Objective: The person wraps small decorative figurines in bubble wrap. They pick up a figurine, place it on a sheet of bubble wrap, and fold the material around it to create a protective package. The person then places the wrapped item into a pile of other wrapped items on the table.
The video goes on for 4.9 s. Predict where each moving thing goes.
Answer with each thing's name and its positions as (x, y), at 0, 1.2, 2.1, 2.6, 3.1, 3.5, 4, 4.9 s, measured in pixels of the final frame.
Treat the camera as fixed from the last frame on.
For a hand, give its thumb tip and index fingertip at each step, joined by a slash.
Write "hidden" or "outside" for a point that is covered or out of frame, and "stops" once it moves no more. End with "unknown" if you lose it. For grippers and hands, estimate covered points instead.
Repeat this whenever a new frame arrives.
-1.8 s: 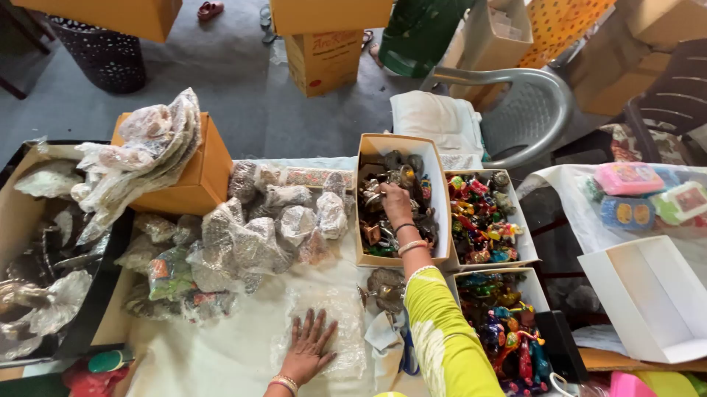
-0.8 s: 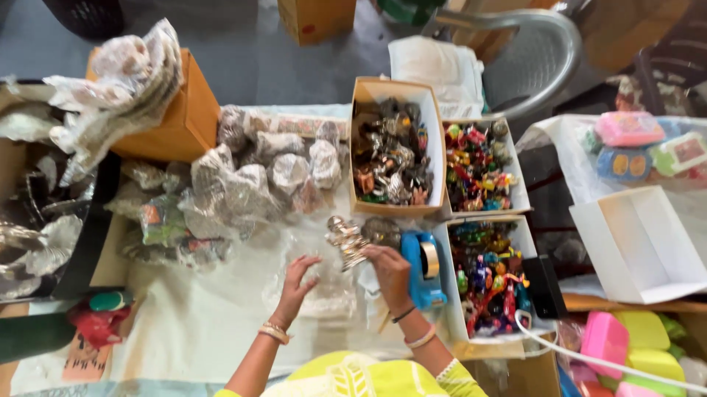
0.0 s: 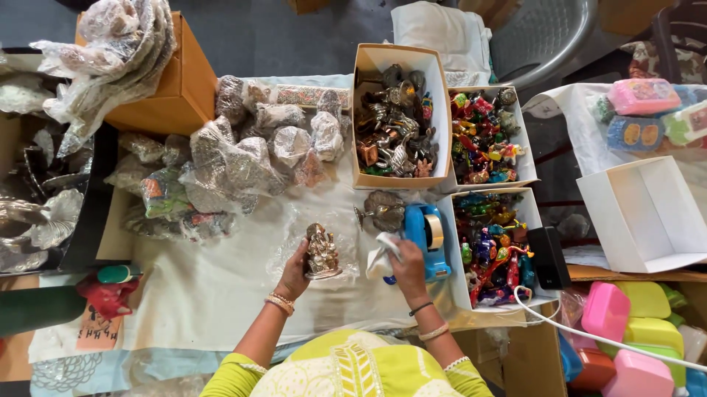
silver metal figurine: (321, 251) (337, 262) (336, 256) (334, 252) (354, 241) (320, 235) (311, 235) (315, 237)
clear bubble wrap sheet: (314, 247) (314, 247) (314, 247) (314, 247) (314, 247) (302, 239) (299, 240) (306, 235)
small white cloth: (382, 256) (350, 246) (370, 262) (402, 263) stops
left hand: (305, 239)/(326, 237) (325, 242)/(342, 241) (316, 241)/(335, 242) (313, 239)/(329, 236) (331, 268)/(330, 259) (334, 288)/(332, 267) (332, 295)/(331, 267) (291, 275)/(289, 263)
right hand: (387, 256)/(385, 243) (355, 249)/(353, 231) (364, 258)/(372, 263) (354, 263)/(362, 243) (358, 262)/(361, 243) (325, 252)/(326, 225) (319, 256)/(314, 231) (321, 266)/(316, 247)

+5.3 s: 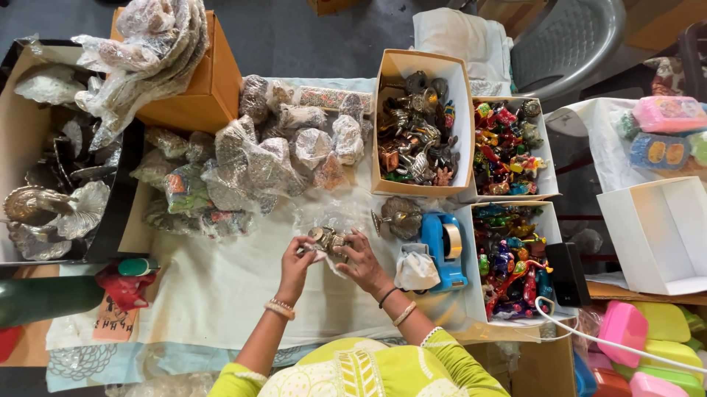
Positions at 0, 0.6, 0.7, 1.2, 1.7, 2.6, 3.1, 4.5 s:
clear bubble wrap sheet: (328, 229) (332, 225) (329, 223) (325, 217) (319, 227) (326, 236) (325, 236) (341, 238)
left hand: (315, 252)/(313, 241) (314, 243)/(315, 236) (332, 258)/(332, 242) (346, 254)/(341, 236) (346, 255)/(339, 234) (329, 257)/(334, 241) (317, 263)/(309, 249) (349, 256)/(343, 238)
right hand: (334, 265)/(336, 250) (344, 242)/(351, 238) (344, 239)/(350, 235) (350, 219)/(348, 198) (345, 235)/(343, 229) (342, 258)/(343, 247) (345, 257)/(331, 246) (351, 263)/(347, 254)

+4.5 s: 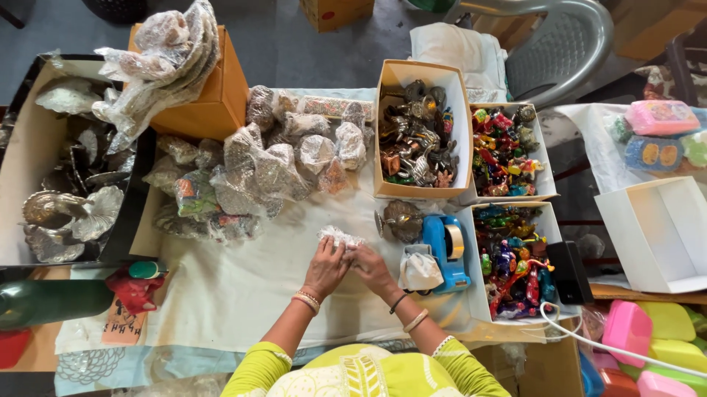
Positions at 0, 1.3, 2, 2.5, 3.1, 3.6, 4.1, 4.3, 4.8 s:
right hand: (352, 267)/(347, 258) (361, 249)/(364, 243) (354, 247)/(358, 240) (362, 239)/(350, 240) (351, 251)/(348, 241) (354, 252)/(357, 251) (356, 249)/(356, 247) (357, 250)/(358, 247) (351, 254)/(360, 248)

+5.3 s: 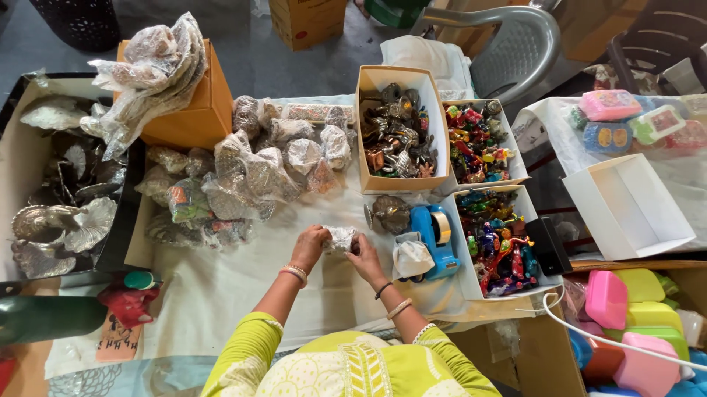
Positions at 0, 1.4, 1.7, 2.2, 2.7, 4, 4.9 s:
left hand: (321, 239)/(328, 238) (341, 248)/(335, 246) (340, 248)/(335, 249) (342, 246)/(334, 246) (342, 246)/(333, 245) (331, 256)/(332, 240) (331, 256)/(337, 241)
right hand: (345, 252)/(353, 242) (359, 242)/(351, 237) (349, 242)/(346, 241) (350, 241)/(359, 229) (349, 241)/(352, 226) (422, 257)/(422, 248) (453, 257)/(452, 255)

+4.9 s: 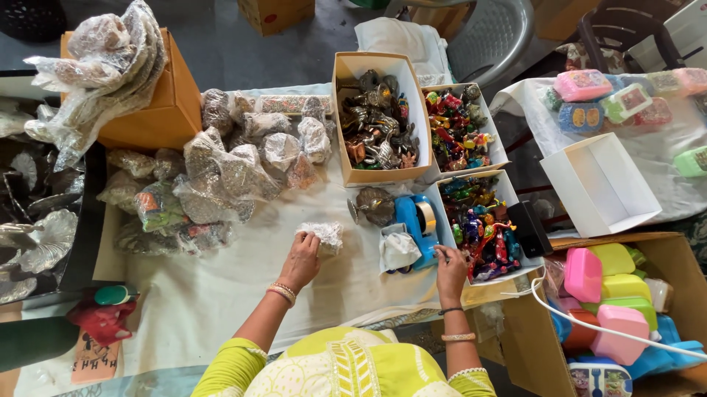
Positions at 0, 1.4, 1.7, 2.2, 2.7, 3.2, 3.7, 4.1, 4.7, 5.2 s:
silver metal figurine: (321, 236) (322, 235) (322, 235) (311, 233) (314, 233) (312, 238) (325, 231) (320, 236) (315, 227) (318, 186)
clear bubble wrap sheet: (321, 236) (322, 235) (322, 235) (308, 231) (312, 232) (312, 238) (325, 231) (320, 236) (315, 227) (318, 186)
left hand: (315, 257)/(319, 241) (316, 258)/(320, 238) (315, 258)/(319, 238) (316, 260)/(318, 244) (316, 260)/(317, 237) (302, 247)/(295, 227) (296, 232)/(294, 217) (324, 242)/(316, 227) (317, 230)/(300, 215) (292, 253)/(282, 234)
right hand: (437, 250)/(436, 247) (436, 267)/(436, 268) (387, 284)/(390, 280) (317, 233)/(321, 230) (321, 233)/(323, 217) (320, 254)/(316, 232) (329, 249)/(330, 223) (337, 242)/(329, 233) (323, 253)/(318, 231) (319, 208)/(322, 188)

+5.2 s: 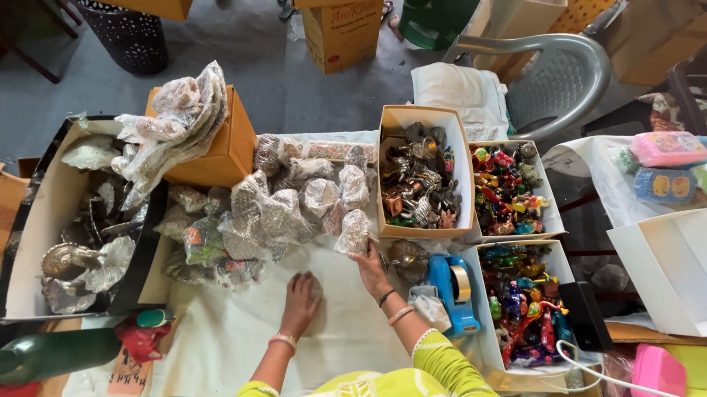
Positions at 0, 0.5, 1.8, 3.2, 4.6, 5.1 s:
silver metal figurine: (353, 233) (360, 218) (363, 223) (359, 213) stops
clear bubble wrap sheet: (353, 233) (360, 218) (363, 223) (359, 213) stops
left hand: (320, 296)/(312, 276) (321, 302)/(313, 278) (321, 303)/(314, 280) (318, 299)/(311, 277) outside outside
right hand: (352, 255)/(358, 233) (361, 235)/(369, 216) (360, 239)/(378, 236) (366, 327)/(360, 307) (366, 318)/(361, 302) (367, 316)/(362, 300)

